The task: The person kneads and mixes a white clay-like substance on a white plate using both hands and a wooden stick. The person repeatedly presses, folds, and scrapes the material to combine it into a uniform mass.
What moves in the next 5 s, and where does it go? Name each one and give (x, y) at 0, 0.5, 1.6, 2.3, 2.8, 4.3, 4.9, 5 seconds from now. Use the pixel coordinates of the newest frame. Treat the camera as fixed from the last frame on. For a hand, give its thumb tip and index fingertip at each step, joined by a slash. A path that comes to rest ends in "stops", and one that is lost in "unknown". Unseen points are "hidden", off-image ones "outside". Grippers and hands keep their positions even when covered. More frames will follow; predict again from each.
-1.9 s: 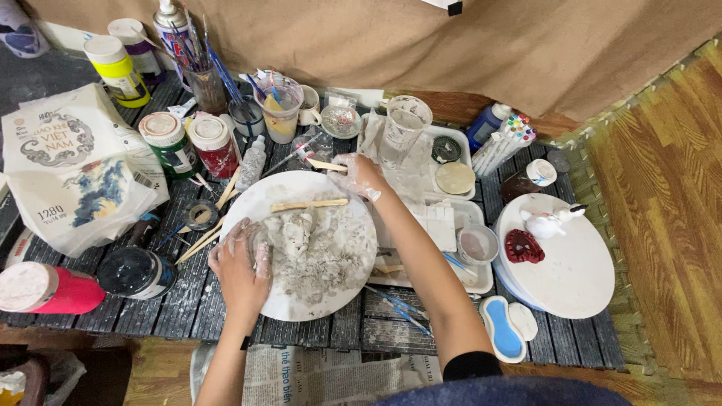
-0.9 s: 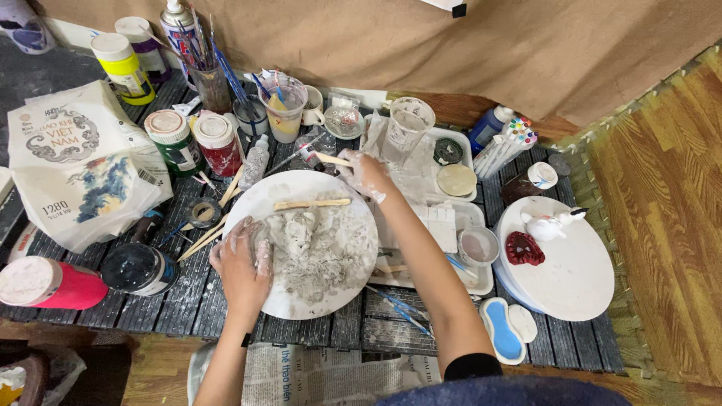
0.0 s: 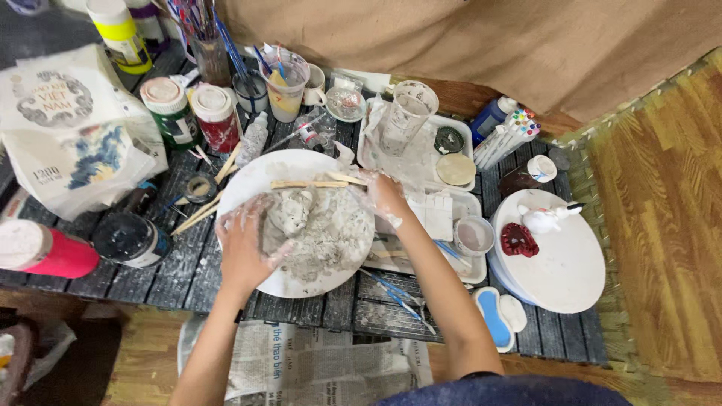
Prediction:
short wooden sculpting stick: (349, 178) (339, 154) hidden hidden hidden hidden (330, 250) (349, 238)
left hand: (293, 246)/(263, 203) (292, 244)/(261, 206) (292, 251)/(271, 207) (295, 252)/(273, 207) (296, 249)/(274, 209) (304, 252)/(270, 218) stops
right hand: (350, 190)/(352, 175) (339, 161)/(347, 149) (342, 240)/(338, 216) (347, 234)/(352, 215) (362, 200)/(362, 185) (340, 265)/(339, 247) (335, 251)/(336, 254) (350, 243)/(350, 243)

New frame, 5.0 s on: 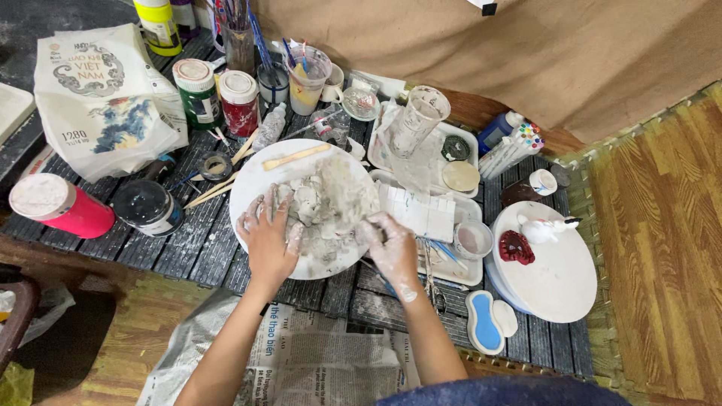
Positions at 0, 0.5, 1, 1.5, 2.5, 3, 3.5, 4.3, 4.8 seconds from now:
short wooden sculpting stick: (363, 220) (320, 188) (327, 199) (395, 218) (320, 286) (353, 196) (331, 209) (332, 233) (332, 246)
lump of grey-white clay: (305, 203) (304, 205) (311, 199) (310, 200) (310, 200) (310, 200) (310, 200) (309, 196) (300, 175)
left hand: (302, 229)/(287, 194) (314, 226)/(274, 188) (333, 215)/(317, 178) (304, 214)/(289, 166) (293, 234)/(284, 195) (316, 238)/(284, 199) (320, 238)/(284, 200) (327, 219)/(295, 172) (317, 182)/(285, 177)
right hand: (364, 225)/(363, 225) (337, 202)/(332, 191) (334, 215)/(331, 200) (408, 225)/(409, 217) (328, 296)/(326, 282) (357, 211)/(352, 199) (344, 228)/(341, 219) (360, 208)/(358, 195) (370, 257)/(335, 238)

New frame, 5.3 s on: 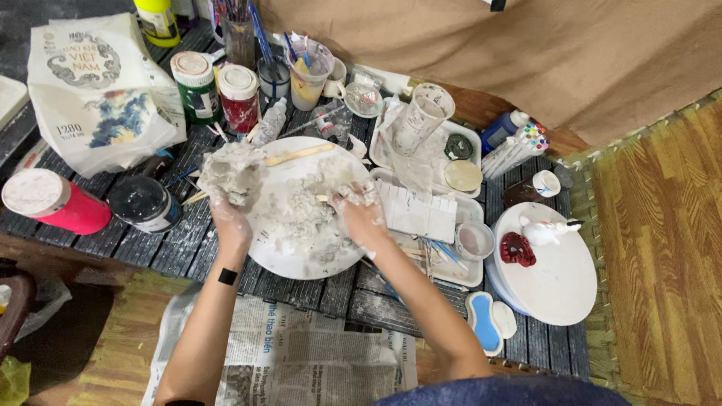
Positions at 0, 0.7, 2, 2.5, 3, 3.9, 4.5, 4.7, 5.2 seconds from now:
short wooden sculpting stick: (327, 198) (323, 233) (320, 234) (367, 217) (310, 214) (348, 159) (317, 240) hidden hidden
lump of grey-white clay: (231, 175) (249, 184) (258, 196) (277, 204) (299, 205) (236, 218) (232, 208) stops
left hand: (217, 189)/(234, 175) (248, 195)/(243, 183) (246, 216)/(249, 199) (248, 211)/(267, 192) (304, 220)/(308, 210) (238, 233)/(240, 220) (237, 220)/(227, 202) (238, 222)/(227, 203) (246, 224)/(234, 206)
right hand: (335, 218)/(338, 203) (341, 241)/(335, 229) (325, 244)/(321, 239) (370, 224)/(364, 213) (326, 243)/(320, 220) (355, 165)/(357, 155) (318, 247)/(309, 245) (335, 215)/(325, 195) (321, 207)/(318, 191)

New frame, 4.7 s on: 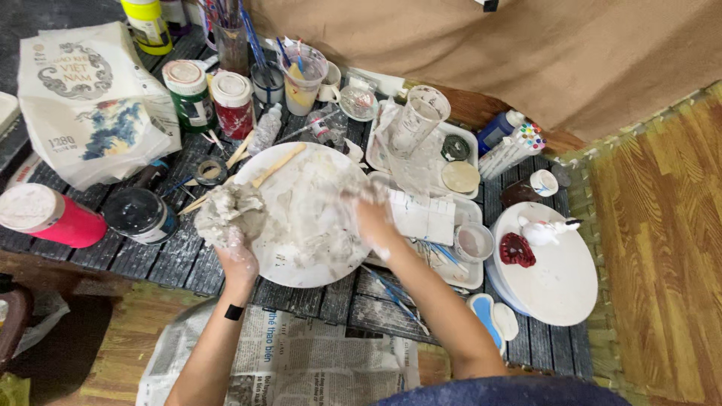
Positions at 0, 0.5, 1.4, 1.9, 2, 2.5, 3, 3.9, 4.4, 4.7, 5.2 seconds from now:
short wooden sculpting stick: hidden hidden hidden (346, 242) (343, 229) (294, 222) (304, 231) (353, 186) (371, 170) (371, 185) (380, 234)
lump of grey-white clay: (230, 214) (235, 215) (238, 210) (247, 213) (257, 217) (285, 228) stops
left hand: (237, 227)/(225, 209) (244, 229)/(232, 211) (246, 229)/(233, 211) (261, 230)/(241, 210) (273, 234)/(250, 210) (305, 248)/(267, 203) (304, 251)/(270, 208) (303, 245)/(256, 204) stops
right hand: (334, 219)/(324, 199) (321, 210)/(317, 193) (333, 211)/(331, 201) (352, 252)/(342, 247) (350, 237)/(346, 227) (310, 236)/(307, 226) (325, 257)/(312, 237) (375, 201)/(369, 186) (385, 177)/(382, 171) (381, 190)/(378, 188) (398, 246)/(391, 239)

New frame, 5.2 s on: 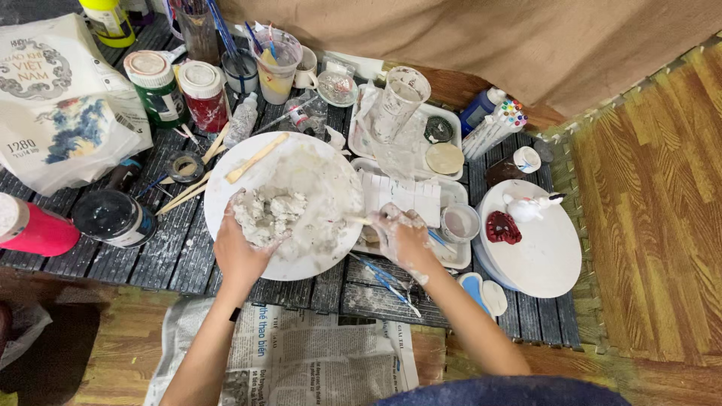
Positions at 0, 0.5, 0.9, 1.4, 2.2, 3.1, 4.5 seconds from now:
short wooden sculpting stick: (363, 220) (346, 239) (346, 244) (304, 209) (361, 207) hidden (363, 202)
left hand: (288, 234)/(236, 195) (284, 229)/(226, 199) (283, 234)/(229, 204) (288, 242)/(240, 204) (283, 241)/(236, 206) (279, 235)/(217, 213) (285, 241)/(230, 214)
right hand: (381, 231)/(374, 225) (357, 251)/(353, 239) (351, 252)/(342, 241) (311, 222)/(312, 214) (368, 218)/(366, 207) (350, 214)/(355, 200) (369, 215)/(367, 204)

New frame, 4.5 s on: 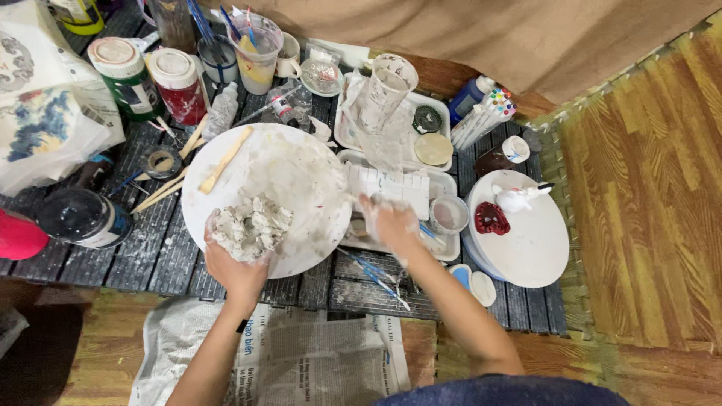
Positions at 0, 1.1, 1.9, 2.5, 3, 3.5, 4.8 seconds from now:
short wooden sculpting stick: (352, 200) (342, 222) (275, 237) (293, 232) (310, 228) (280, 212) (320, 241)
lump of grey-white clay: (250, 228) (194, 232) (201, 224) (204, 224) (214, 223) (255, 231) (287, 249)
left hand: (274, 244)/(214, 219) (228, 241)/(196, 233) (228, 233)/(200, 224) (234, 231)/(192, 219) (247, 231)/(182, 213) (267, 245)/(220, 210) (267, 259)/(278, 244)
right hand: (358, 213)/(356, 202) (349, 228)/(362, 224) (280, 237)/(275, 224) (289, 186)/(295, 175) (317, 235)/(310, 222) (290, 221)/(287, 206) (334, 252)/(333, 242)

